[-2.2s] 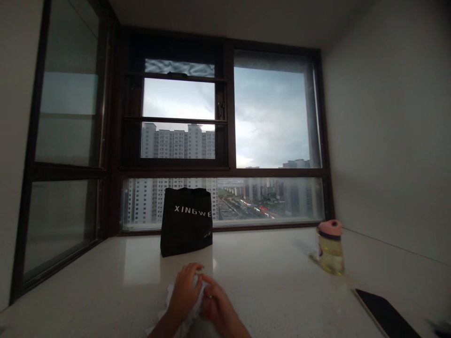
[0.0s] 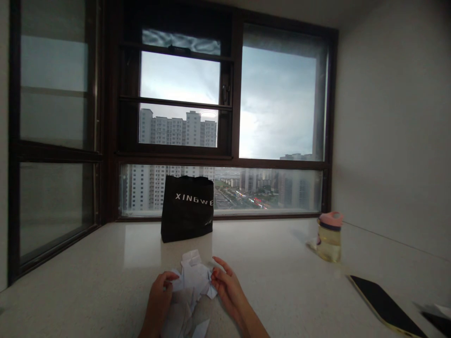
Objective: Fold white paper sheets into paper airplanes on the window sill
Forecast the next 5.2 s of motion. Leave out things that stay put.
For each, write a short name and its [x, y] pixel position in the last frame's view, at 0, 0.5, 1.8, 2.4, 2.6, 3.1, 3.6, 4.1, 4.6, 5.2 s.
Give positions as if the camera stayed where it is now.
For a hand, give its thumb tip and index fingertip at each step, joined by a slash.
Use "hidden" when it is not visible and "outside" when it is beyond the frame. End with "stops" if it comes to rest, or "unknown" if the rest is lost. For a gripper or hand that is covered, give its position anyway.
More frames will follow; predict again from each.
small folded paper square: [191, 259] [191, 259] [191, 259] [191, 259] [191, 259] [191, 259] [191, 259] [191, 259] [191, 252] [191, 243]
large paper square with crossed folds: [179, 312] [179, 312] [179, 312] [179, 312] [179, 312] [187, 309] [195, 306] hidden hidden [172, 324]
right hand: [215, 274]/[216, 260] [215, 274]/[215, 261] [218, 265]/[213, 272] [214, 274]/[213, 264] [214, 274]/[213, 263] [208, 280]/[207, 272] [209, 279]/[204, 272] [213, 289]/[205, 273] [206, 292]/[200, 272] [212, 262]/[203, 264]

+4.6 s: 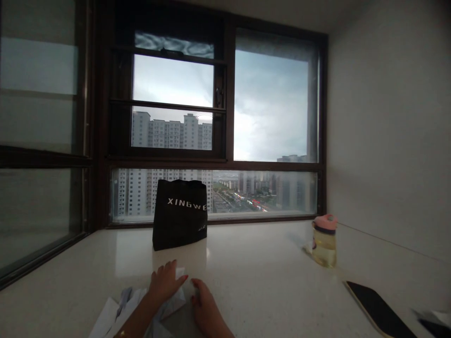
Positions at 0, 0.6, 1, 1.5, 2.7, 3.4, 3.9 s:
small folded paper square: [182, 260] [182, 250] [187, 279] [179, 292] [180, 297] [180, 300] [194, 282]
right hand: [197, 303]/[191, 282] [202, 271]/[194, 272] [192, 283]/[192, 289] [196, 283]/[187, 294] unknown

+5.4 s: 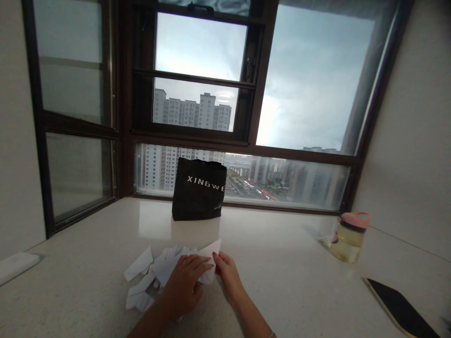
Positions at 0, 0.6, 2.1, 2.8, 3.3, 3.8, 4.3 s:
heart-shaped folded paper: [209, 255] [201, 265] [201, 267] [217, 248] [203, 249] [206, 239] [200, 241]
folded paper triangle: [164, 269] [164, 269] [164, 269] [164, 269] [174, 268] [180, 235] [184, 244]
left hand: [196, 283]/[214, 268] [195, 257]/[192, 269] [194, 257]/[191, 269] [171, 252]/[175, 254] [171, 277]/[168, 262] [175, 234]/[172, 230] [190, 251]/[190, 251]
right hand: [214, 255]/[207, 258] [205, 263]/[200, 259] [213, 253]/[208, 259] [223, 249]/[227, 252] [216, 251]/[215, 261] [215, 252]/[214, 261] [207, 259]/[205, 262]

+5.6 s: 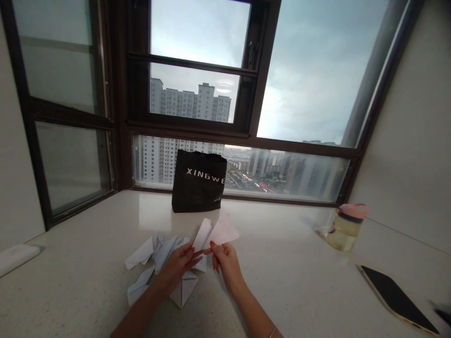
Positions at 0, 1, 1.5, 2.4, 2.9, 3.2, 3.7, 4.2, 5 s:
heart-shaped folded paper: [223, 231] [216, 238] [212, 234] [209, 241] [207, 245] [207, 244] [208, 244] [207, 244] [141, 216]
folded paper triangle: [202, 236] [204, 248] [200, 242] [201, 255] hidden hidden hidden hidden hidden
left hand: [198, 250]/[201, 243] [199, 253]/[203, 247] [199, 249]/[202, 246] [204, 255]/[205, 250] [211, 268]/[213, 266] [212, 268]/[215, 265] [211, 269]/[214, 264] [211, 269]/[214, 265] [149, 227]/[154, 222]
right hand: [214, 242]/[212, 252] [202, 249]/[206, 268] [206, 245]/[209, 254] [209, 247]/[212, 259] [210, 253]/[211, 261] [210, 252]/[212, 261] [210, 253]/[212, 261] [210, 251]/[211, 260] [180, 265]/[174, 249]

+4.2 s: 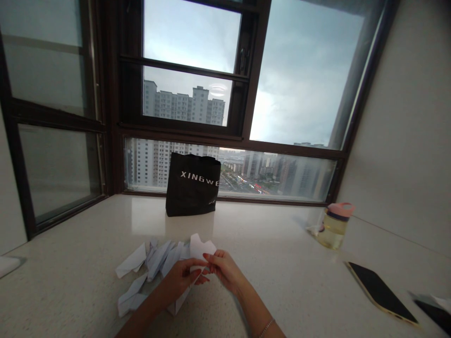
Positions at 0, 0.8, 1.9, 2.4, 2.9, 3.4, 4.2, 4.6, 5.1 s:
heart-shaped folded paper: [202, 248] [133, 222] [137, 217] [128, 218] [120, 216] [179, 231] [188, 238] [186, 237] [197, 250]
long pointed folded paper: [157, 259] [157, 259] [157, 259] [157, 259] [137, 247] [194, 251] [198, 252] [199, 250] [202, 257]
left hand: [206, 273]/[209, 268] [141, 233]/[147, 228] [132, 227]/[147, 223] [116, 226]/[137, 226] [112, 226]/[131, 224] [176, 238]/[184, 246] [182, 244]/[191, 254] [184, 244]/[177, 234] [191, 253]/[197, 256]
right hand: [205, 255]/[206, 264] [174, 271]/[168, 255] [206, 257]/[193, 260] [159, 274]/[149, 267] [153, 246]/[151, 250] [209, 243]/[209, 245] [198, 252]/[206, 238] [201, 249]/[205, 240] [206, 243]/[209, 247]

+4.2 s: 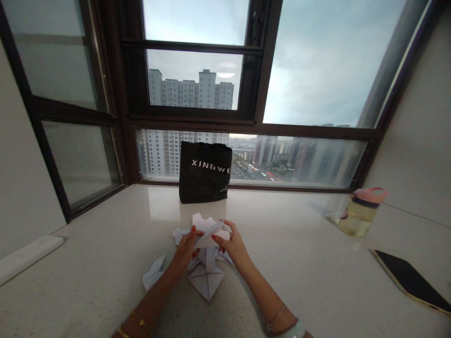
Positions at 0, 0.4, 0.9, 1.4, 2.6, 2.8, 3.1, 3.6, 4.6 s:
heart-shaped folded paper: [202, 223] [200, 223] [211, 234] [212, 240] [213, 236] [213, 238] [207, 245] [207, 245] [210, 249]
left hand: [196, 228]/[206, 238] [199, 229]/[191, 220] [206, 237]/[211, 240] unknown
right hand: [212, 236]/[220, 224] [215, 234]/[219, 225] [220, 228]/[223, 232] [215, 232]/[219, 235] [220, 229]/[221, 229] [218, 230]/[218, 238] [212, 235]/[213, 242] [211, 235]/[212, 240] [215, 243]/[212, 251]

